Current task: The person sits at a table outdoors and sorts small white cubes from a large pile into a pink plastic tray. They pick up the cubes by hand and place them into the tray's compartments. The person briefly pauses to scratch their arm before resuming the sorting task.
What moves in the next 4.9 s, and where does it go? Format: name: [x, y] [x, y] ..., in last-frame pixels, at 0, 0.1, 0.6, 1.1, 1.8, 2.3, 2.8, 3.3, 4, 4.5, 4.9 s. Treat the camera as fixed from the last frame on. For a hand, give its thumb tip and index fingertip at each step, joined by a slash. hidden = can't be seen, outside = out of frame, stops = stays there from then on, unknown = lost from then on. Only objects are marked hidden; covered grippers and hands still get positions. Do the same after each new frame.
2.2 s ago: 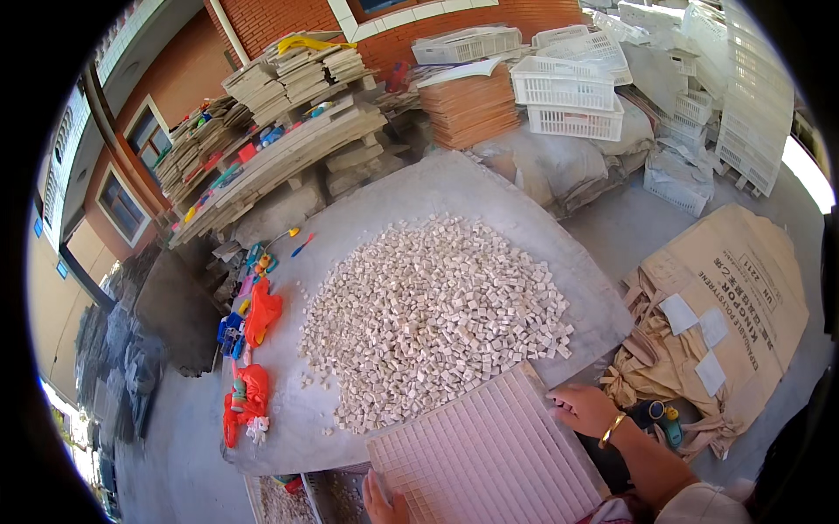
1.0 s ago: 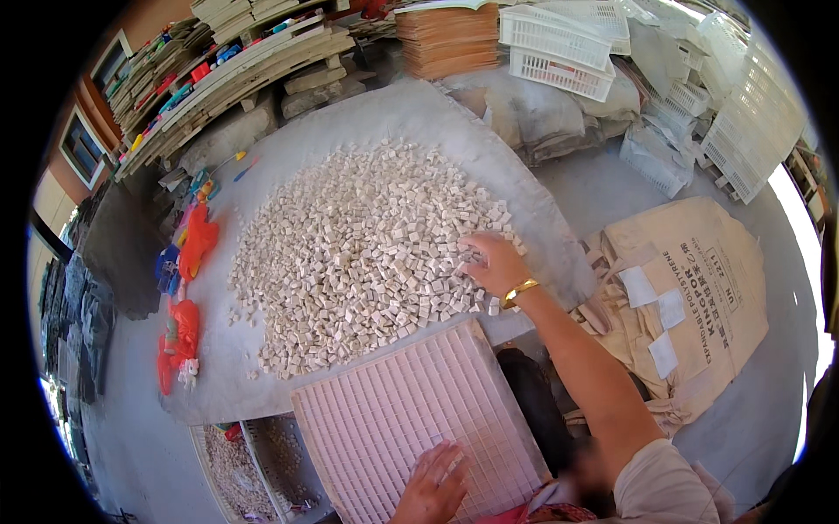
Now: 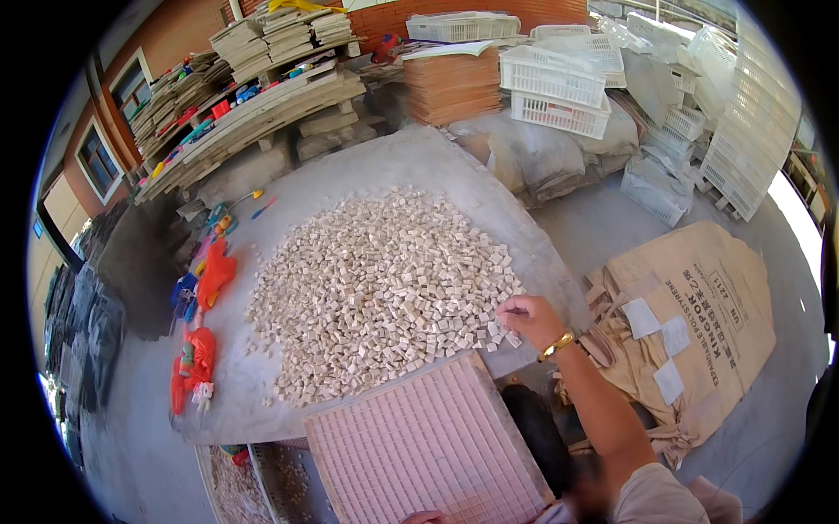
small white cube: [502, 316] [488, 371] [397, 477] hidden hidden hidden hidden hidden hidden hidden hidden
handful of white cubes: hidden hidden [527, 334] [520, 336] [508, 340] [540, 318] [510, 340] [478, 389] [474, 423] stops
small white cube: hidden hidden hidden hidden [491, 352] [496, 350] [468, 345] [447, 382] hidden hidden hidden
few white cubes: hidden hidden hidden hidden hidden hidden hidden hidden hidden [503, 323] [484, 326]
handful of white cubes: hidden hidden hidden hidden hidden hidden hidden hidden [529, 321] [527, 318] [509, 318]
left hand: [437, 515]/[444, 503] [443, 485]/[456, 474] [381, 480]/[385, 471] [229, 471]/[223, 470] [470, 414]/[472, 407] [491, 361]/[489, 346] [485, 342]/[482, 335] [459, 379]/[452, 373] [491, 338]/[492, 331] [497, 334]/[496, 321] [478, 320]/[479, 321]
right hand: [500, 323]/[497, 316] [489, 370]/[483, 365] [528, 339]/[526, 329] [516, 345]/[517, 329] [507, 349]/[502, 335] [541, 314]/[530, 311] [501, 347]/[506, 334] [480, 406]/[471, 389] [536, 327]/[521, 313] [525, 324]/[521, 314] [508, 325]/[511, 319]

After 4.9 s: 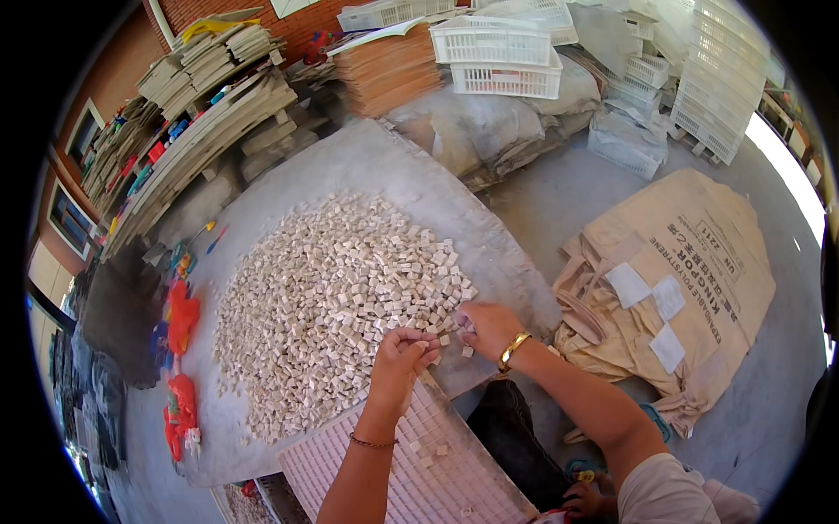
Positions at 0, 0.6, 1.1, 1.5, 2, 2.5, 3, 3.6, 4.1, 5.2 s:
few white cubes: [427, 343] [446, 351] [408, 351] [416, 356] [427, 363] [378, 463] [372, 465] hidden hidden hidden
handful of white cubes: [464, 324] [463, 327] [477, 337] [484, 322] [463, 366] [435, 384] [445, 354] [455, 341] [465, 328] [460, 347]
left hand: [421, 337]/[424, 337] [454, 355]/[444, 353] [422, 350]/[422, 347] [449, 350]/[442, 340] [422, 362]/[430, 358] [376, 462]/[377, 450] [434, 428]/[437, 419] [423, 364]/[421, 352] [383, 419]/[383, 406] [393, 428]/[388, 409]
right hand: [464, 332]/[465, 324] [461, 334]/[467, 328] [475, 346]/[476, 333] [479, 326]/[478, 324] [465, 366]/[454, 363] [446, 394]/[431, 383] [450, 359]/[445, 353] [464, 323]/[446, 325] [471, 331]/[463, 322] [465, 351]/[462, 338]

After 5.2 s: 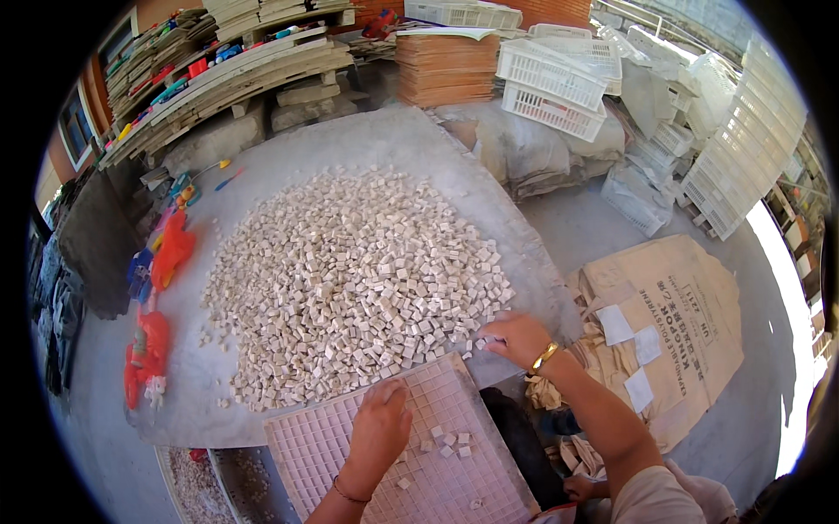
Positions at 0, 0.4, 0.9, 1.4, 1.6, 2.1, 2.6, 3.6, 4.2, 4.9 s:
handful of white cubes: [484, 342] [500, 326] [468, 351] hidden hidden hidden hidden hidden hidden hidden
handful of white cubes: hidden hidden hidden hidden hidden hidden hidden [489, 325] [499, 318] [510, 310]
left hand: [408, 413]/[408, 391] [412, 414]/[409, 395] [412, 410]/[409, 395] [388, 405]/[400, 388] [388, 411]/[398, 390] [382, 412]/[399, 391] stops
right hand: [488, 347]/[487, 334] [496, 337]/[503, 326] [472, 351]/[470, 345] [440, 387]/[426, 371] [489, 339]/[473, 328] [504, 322]/[497, 313] [498, 318]/[496, 306] [482, 328]/[484, 317] [497, 344]/[498, 336] [508, 314]/[501, 304]

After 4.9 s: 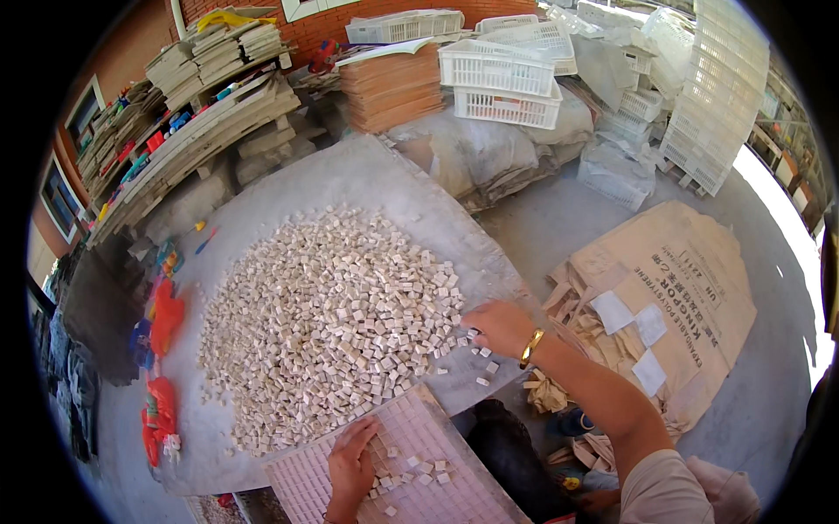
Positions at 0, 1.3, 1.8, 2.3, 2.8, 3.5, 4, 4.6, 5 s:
handful of white cubes: [469, 335] [426, 419] [421, 455] [412, 466] stops
left hand: [363, 448]/[375, 427] [394, 453]/[390, 442] [361, 480]/[363, 471] [360, 477]/[360, 470] [360, 476]/[362, 470] [357, 476]/[361, 470] [357, 477]/[360, 470] [355, 477]/[358, 470] [351, 479]/[352, 472]
right hand: [479, 335]/[470, 326] [441, 415]/[416, 414] [425, 449]/[406, 435] [380, 438]/[371, 427] [389, 433]/[375, 419] [373, 422]/[367, 422] [386, 422]/[389, 419] stops

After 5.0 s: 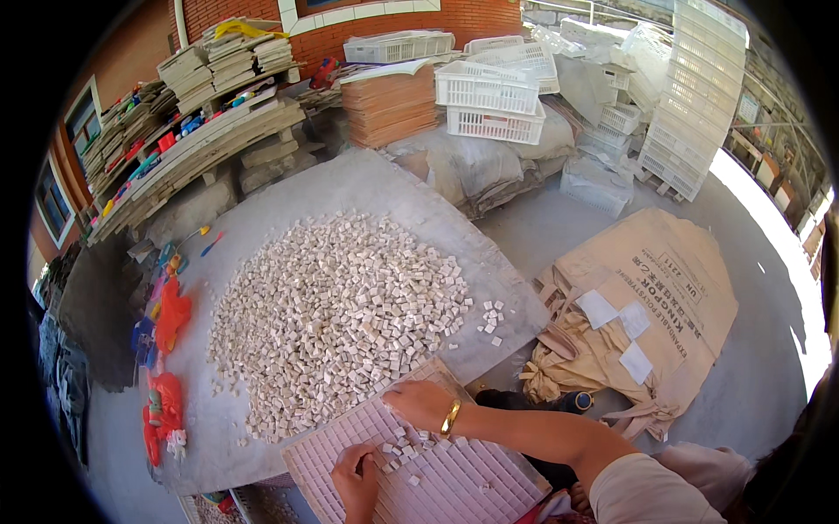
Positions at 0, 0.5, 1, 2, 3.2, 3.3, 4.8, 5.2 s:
handful of white cubes: hidden hidden [463, 290] [470, 294] [441, 382] [422, 417] [413, 441] [413, 441]
few white cubes: hidden hidden hidden hidden hidden hidden [472, 311] [448, 384]
left hand: [369, 459]/[371, 452] [368, 460]/[371, 449] [440, 350]/[445, 339] [458, 326]/[452, 314] [413, 422]/[410, 414] [409, 429]/[407, 421] [364, 484]/[365, 475] [404, 444]/[430, 434]
right hand: [400, 406]/[399, 401] [467, 308]/[463, 302] [471, 299]/[462, 303] [475, 299]/[473, 295] [444, 399]/[437, 391] [434, 421]/[424, 412] [471, 320]/[459, 317] [459, 363]/[431, 375]

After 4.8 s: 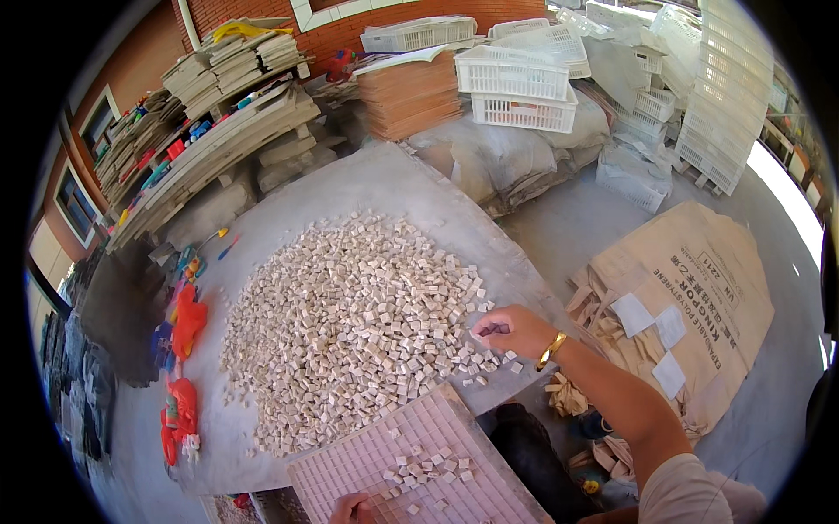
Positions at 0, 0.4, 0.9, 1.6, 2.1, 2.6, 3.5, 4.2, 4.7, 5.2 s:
few white cubes: [490, 330] [450, 422] [244, 508] [290, 505] hidden hidden hidden hidden hidden hidden
handful of white cubes: hidden hidden hidden hidden hidden hidden [463, 353] [487, 332] [462, 357] [473, 337]
left hand: [364, 503]/[366, 494] [403, 473]/[433, 463] [243, 503]/[245, 502] [287, 503]/[286, 498] outside [348, 499]/[346, 484] [458, 518]/[464, 505] [431, 504]/[431, 488] [434, 505]/[435, 489] [428, 502]/[427, 488]
right hand: [488, 340]/[475, 335] [463, 401]/[432, 409] [493, 375]/[489, 367] [487, 340]/[482, 334] [474, 336]/[469, 333] [433, 472]/[415, 459] [474, 356]/[465, 351] [484, 337]/[482, 334] [467, 368]/[464, 368] [468, 343]/[464, 336]

